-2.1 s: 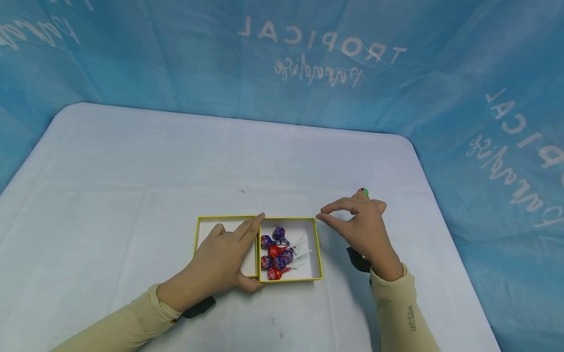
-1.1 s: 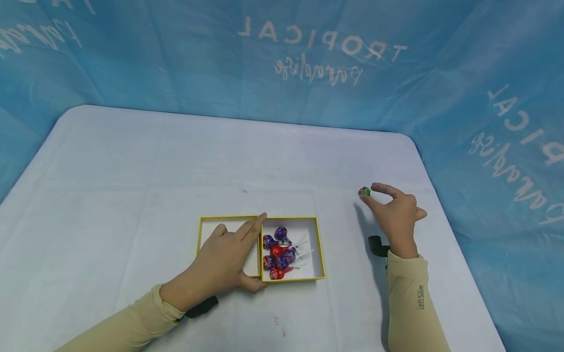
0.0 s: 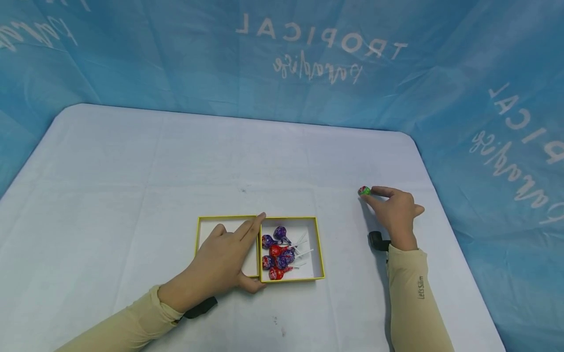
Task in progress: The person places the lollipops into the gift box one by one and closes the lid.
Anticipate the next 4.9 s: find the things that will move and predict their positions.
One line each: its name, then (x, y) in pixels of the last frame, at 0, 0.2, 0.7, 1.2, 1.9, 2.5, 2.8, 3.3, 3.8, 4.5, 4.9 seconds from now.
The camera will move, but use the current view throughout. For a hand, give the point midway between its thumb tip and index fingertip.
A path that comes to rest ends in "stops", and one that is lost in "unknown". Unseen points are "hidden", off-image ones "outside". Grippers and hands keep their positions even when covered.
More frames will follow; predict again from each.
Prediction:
green-wrapped lollipop: (366, 192) (365, 191) (363, 191) (355, 189) (336, 198) (317, 211) (312, 216) (298, 224) (290, 228) (283, 232) (283, 234)
right hand: (370, 193) (368, 193) (367, 193) (357, 189) (336, 198) (318, 214) (311, 218) (298, 227) (290, 231) (282, 236) (282, 238)

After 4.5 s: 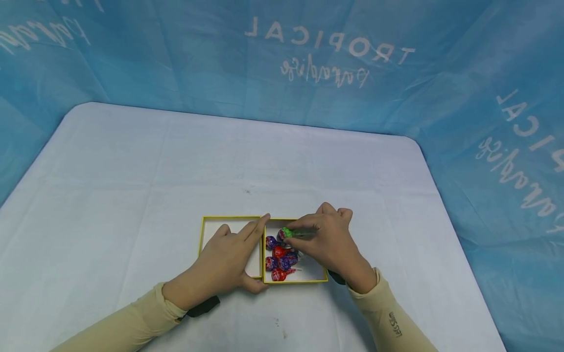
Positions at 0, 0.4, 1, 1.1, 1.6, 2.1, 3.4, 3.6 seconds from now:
left hand: (268, 253) (269, 252) (269, 253) (269, 252) (270, 252) (271, 252) (224, 249) (223, 251)
right hand: (286, 237) (286, 239) (286, 243) (286, 245) (287, 245) (291, 242) (242, 249) (240, 252)

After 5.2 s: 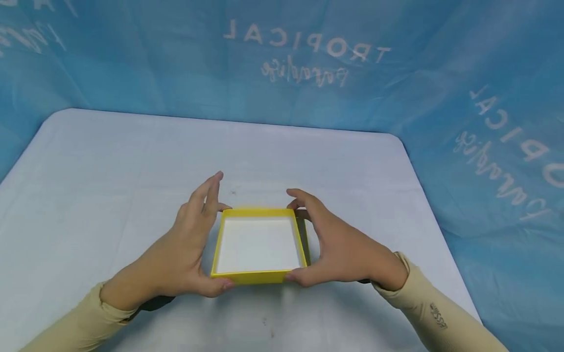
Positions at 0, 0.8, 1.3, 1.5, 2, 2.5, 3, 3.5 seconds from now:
yellow gift box lid: (259, 244) (298, 258) (282, 254) (281, 253) (278, 246) stops
left hand: (229, 231) (254, 256) (251, 256) (252, 255) stops
right hand: (288, 231) (318, 229) (323, 255) (314, 252) (305, 248) (301, 249) stops

